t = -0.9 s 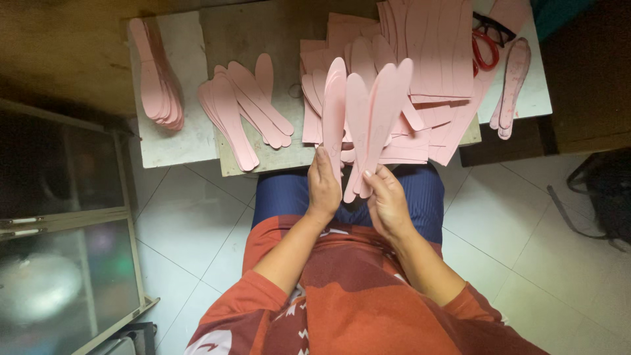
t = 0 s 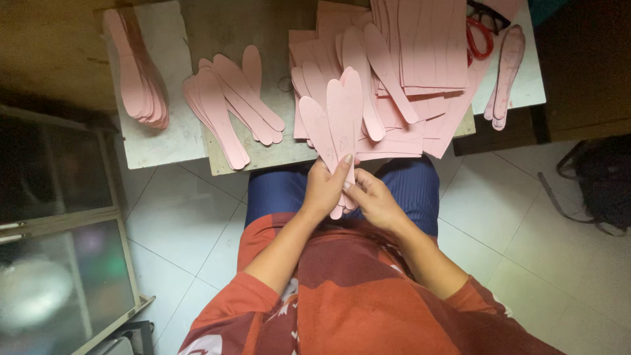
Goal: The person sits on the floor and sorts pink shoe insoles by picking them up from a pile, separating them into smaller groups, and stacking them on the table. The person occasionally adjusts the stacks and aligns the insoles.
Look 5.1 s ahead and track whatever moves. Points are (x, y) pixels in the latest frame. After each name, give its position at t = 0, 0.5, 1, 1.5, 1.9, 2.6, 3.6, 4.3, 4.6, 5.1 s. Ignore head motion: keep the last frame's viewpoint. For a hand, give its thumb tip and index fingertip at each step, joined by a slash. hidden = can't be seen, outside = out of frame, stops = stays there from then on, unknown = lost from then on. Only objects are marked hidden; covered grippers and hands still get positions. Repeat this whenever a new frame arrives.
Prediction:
bunch of pink insoles: (337, 133) (375, 138) (331, 158) (286, 156) (274, 153) (285, 104) (276, 112) (424, 40) (421, 46) (410, 50)
small stack of pink insoles: (313, 87) (313, 87) (313, 87) (311, 94) (310, 95) (337, 110) (325, 103) stops
stack of pink insoles: (217, 116) (217, 116) (217, 116) (217, 116) (217, 116) (217, 116) (201, 110) (194, 118) stops
fanned pink insoles: (243, 106) (243, 106) (243, 106) (243, 106) (243, 106) (243, 106) (243, 106) (229, 96) (243, 97) (221, 109)
single pink insole: (252, 71) (252, 71) (252, 71) (252, 71) (252, 71) (252, 71) (252, 71) (251, 77) (252, 82) (271, 99)
left hand: (347, 156)/(350, 157) (362, 179)/(361, 152) (343, 181)/(334, 175) (293, 165)/(295, 161) (284, 166)/(283, 158) (300, 116)/(283, 105) (229, 124)/(196, 116) (270, 115)/(231, 108) (261, 121)/(241, 116) (255, 127)/(247, 126)
right hand: (345, 186)/(340, 184) (370, 168)/(400, 140) (363, 128)/(358, 119) (325, 128)/(337, 112) (338, 119)/(335, 101) (346, 130)/(352, 114) (309, 136)/(306, 130) (434, 55)/(445, 39) (431, 64)/(447, 44) (294, 144)/(294, 133)

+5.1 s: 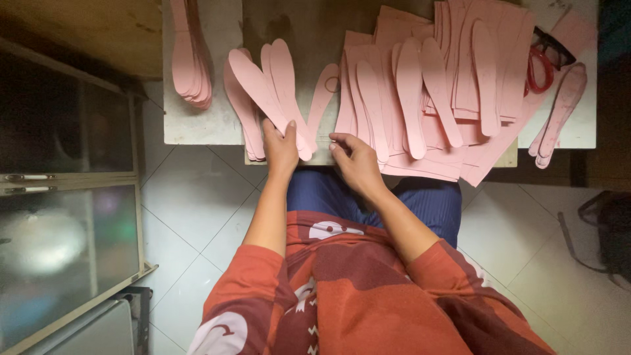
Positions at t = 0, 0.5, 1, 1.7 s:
fanned pink insoles: (264, 99) (266, 113) (304, 115) (297, 115)
pair of pink insoles: (288, 94) (316, 100) (328, 113) (490, 90)
left hand: (294, 122)/(285, 119) (299, 135)/(296, 125) (324, 149)/(320, 141) (317, 146)/(311, 133)
right hand: (332, 146)/(332, 135) (347, 142)/(344, 139) (345, 158)/(344, 153) (480, 98)/(502, 78)

